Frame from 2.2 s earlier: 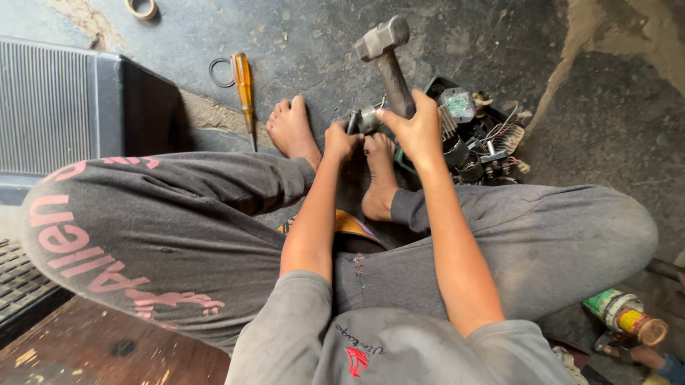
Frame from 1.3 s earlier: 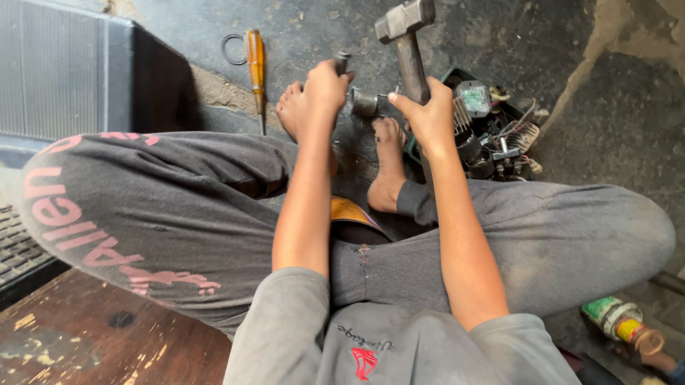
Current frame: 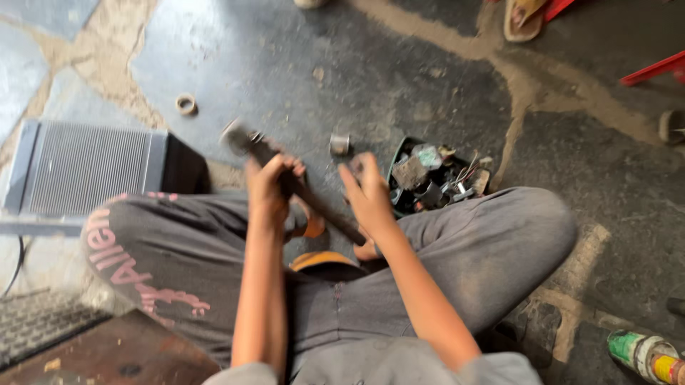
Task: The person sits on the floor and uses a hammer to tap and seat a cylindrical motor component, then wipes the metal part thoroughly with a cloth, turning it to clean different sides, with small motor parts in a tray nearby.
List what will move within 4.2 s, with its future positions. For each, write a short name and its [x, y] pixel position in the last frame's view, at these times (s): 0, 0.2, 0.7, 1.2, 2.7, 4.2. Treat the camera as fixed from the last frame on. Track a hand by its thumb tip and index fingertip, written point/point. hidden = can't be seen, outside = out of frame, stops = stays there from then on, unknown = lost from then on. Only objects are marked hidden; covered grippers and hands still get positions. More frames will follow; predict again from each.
steel-headed hammer: [284, 180] [231, 207] [219, 274] [159, 270] [164, 272] [386, 188]
long steel bolt punch: [287, 176] [210, 179] [208, 243] [218, 266] [234, 275] [297, 196]
cylindrical metal motor component: [340, 144] [340, 144] [340, 144] [340, 144] [341, 158] [354, 171]
left hand: [284, 156]/[277, 152] [228, 183]/[220, 176] [217, 271]/[226, 261] [198, 296]/[241, 252] [184, 285]/[232, 291] [317, 163]/[304, 162]
right hand: [340, 167]/[352, 165] [497, 294]/[485, 270] [414, 255]/[420, 257] [362, 170]/[367, 142] [340, 173]/[338, 144] [362, 219]/[368, 210]

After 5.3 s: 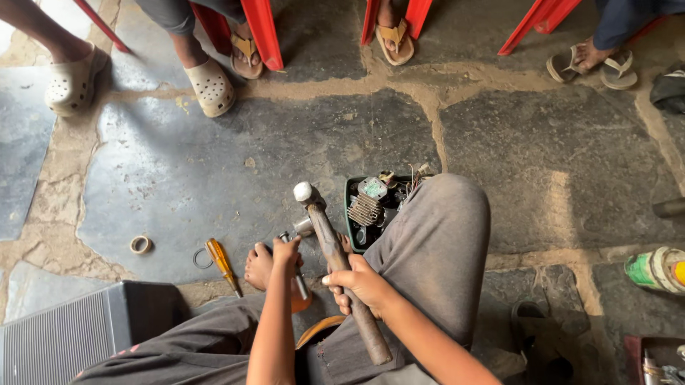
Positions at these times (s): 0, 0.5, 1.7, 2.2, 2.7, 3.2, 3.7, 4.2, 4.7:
steel-headed hammer: [331, 248] [330, 255] [335, 255] [349, 244] [348, 242] [353, 241] [315, 197] [302, 234] [319, 230]
long steel bolt punch: [294, 269] [297, 264] [299, 268] [282, 230] [289, 243] [291, 242] [281, 250] [280, 249] [289, 245]
left hand: [301, 230]/[287, 235] [305, 229]/[299, 236] [303, 231]/[299, 240] [291, 207]/[287, 222] [298, 228]/[292, 234] [298, 228]/[292, 234] [293, 234]/[286, 244] [291, 238]/[276, 242] [303, 235]/[297, 234]
right hand: [327, 277]/[334, 272] [324, 281]/[332, 274] [328, 278]/[334, 275] [346, 263]/[353, 267] [348, 264]/[348, 262] [350, 264]/[351, 262] [316, 217]/[325, 201] [314, 245]/[314, 228] [336, 240]/[336, 231]

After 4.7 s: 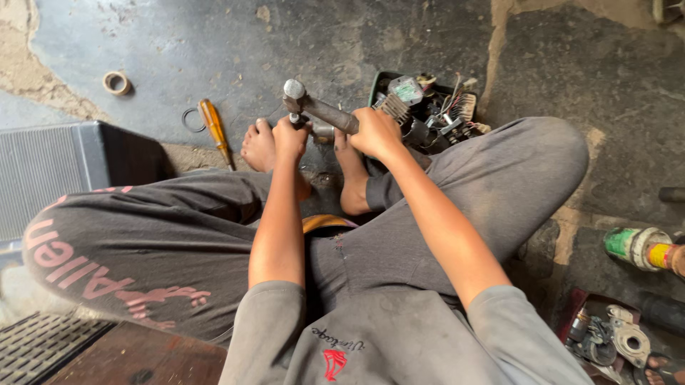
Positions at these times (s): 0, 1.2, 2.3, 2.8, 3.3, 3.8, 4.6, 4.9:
steel-headed hammer: [335, 118] [335, 129] [386, 88] [382, 90] [386, 89] [383, 94] [374, 108] [378, 106]
long steel bolt punch: [294, 126] [299, 134] [289, 125] [292, 121] [298, 132] [301, 142] [308, 131] [301, 137]
left hand: [312, 120]/[305, 117] [312, 119]/[305, 115] [289, 119]/[275, 126] [300, 105]/[293, 111] [303, 123]/[303, 134] [309, 129]/[296, 129] [321, 111]/[306, 116] [318, 111]/[307, 121]
right hand: [352, 134]/[354, 125] [340, 142]/[353, 127] [381, 121]/[389, 116] [377, 123]/[383, 116] [376, 121]/[385, 117] [373, 124]/[380, 117] [367, 131]/[375, 122] [369, 131]/[378, 124]

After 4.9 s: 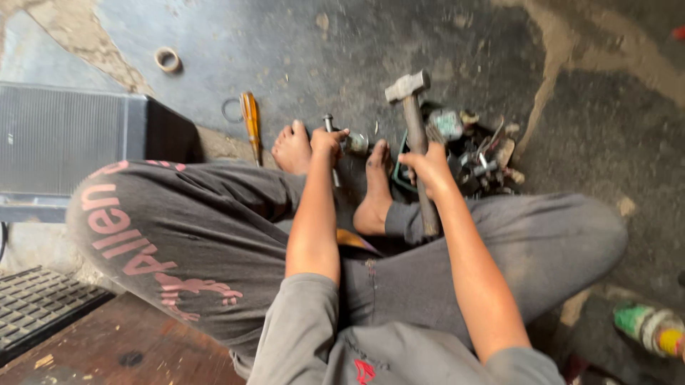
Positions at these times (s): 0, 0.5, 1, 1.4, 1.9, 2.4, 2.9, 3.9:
steel-headed hammer: [416, 135] [416, 131] [415, 129] [420, 127] [416, 125] [409, 129] [409, 129] [404, 144]
long steel bolt punch: [332, 148] [333, 140] [348, 140] [335, 116] [347, 138] [347, 137] [350, 138] [358, 144]
left hand: [354, 126]/[340, 133] [353, 117]/[338, 127] [368, 137]/[354, 142] [347, 106]/[340, 113] [356, 135]/[346, 131] [357, 133]/[348, 125] [360, 136]/[351, 126] [366, 141]/[360, 133]
right hand: [402, 157]/[412, 153] [401, 153]/[410, 150] [398, 150]/[407, 151] [402, 147]/[410, 147] [398, 142]/[405, 143] [394, 149]/[401, 147] [395, 151]/[402, 152] [408, 169]/[418, 158]

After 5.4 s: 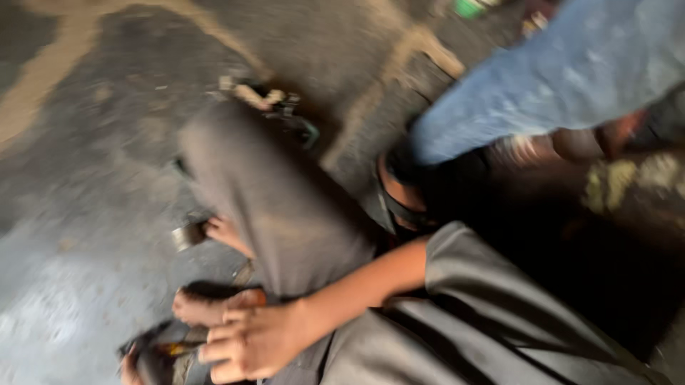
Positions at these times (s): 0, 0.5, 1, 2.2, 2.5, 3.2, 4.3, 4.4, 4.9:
steel-headed hammer: [152, 358] [167, 365] [161, 350] [144, 347] [144, 347] [144, 347] hidden hidden hidden
left hand: [169, 330]/[156, 343] [174, 353]/[143, 365] [182, 345]/[144, 350] [120, 290]/[73, 296] [181, 290]/[144, 289] [237, 275]/[206, 237] [297, 253]/[295, 212] [290, 246]/[287, 208] [289, 241]/[279, 219]
right hand: [238, 371]/[226, 368] outside outside [255, 350]/[243, 350] [371, 243]/[372, 244] [356, 216]/[332, 241] [326, 326]/[299, 298] [316, 320]/[287, 292] [303, 304]/[296, 287]

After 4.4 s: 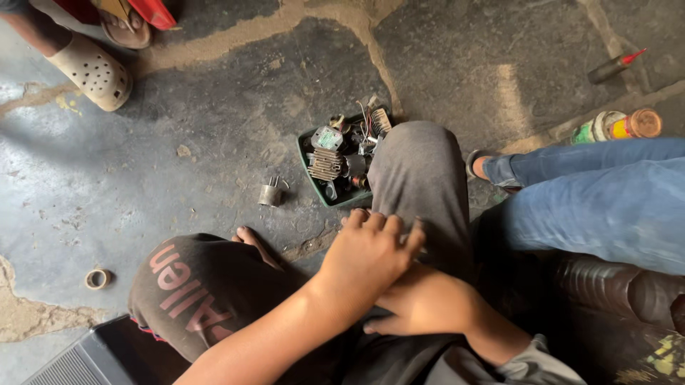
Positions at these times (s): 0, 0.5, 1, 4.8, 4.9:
left hand: [397, 253]/[416, 220] [395, 249]/[398, 225] [418, 272]/[446, 237] [267, 183]/[256, 149] [277, 186]/[265, 145]
right hand: [374, 336]/[360, 294] [370, 313]/[368, 295] [388, 290]/[389, 278] unknown

